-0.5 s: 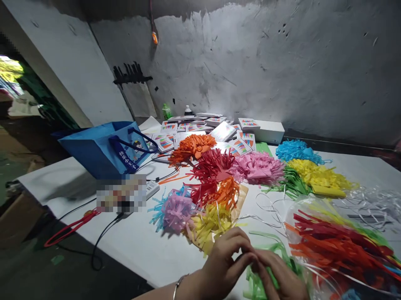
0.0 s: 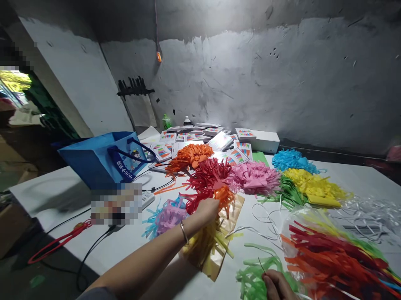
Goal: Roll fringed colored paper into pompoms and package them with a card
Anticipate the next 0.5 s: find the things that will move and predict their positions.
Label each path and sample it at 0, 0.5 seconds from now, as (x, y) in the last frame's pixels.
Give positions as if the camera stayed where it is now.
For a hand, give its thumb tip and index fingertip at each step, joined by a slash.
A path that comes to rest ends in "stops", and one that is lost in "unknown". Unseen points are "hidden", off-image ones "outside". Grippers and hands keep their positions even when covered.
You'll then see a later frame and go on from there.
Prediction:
orange paper tassel: (223, 197) (231, 217)
left hand: (221, 211)/(219, 205) (227, 225)/(229, 226)

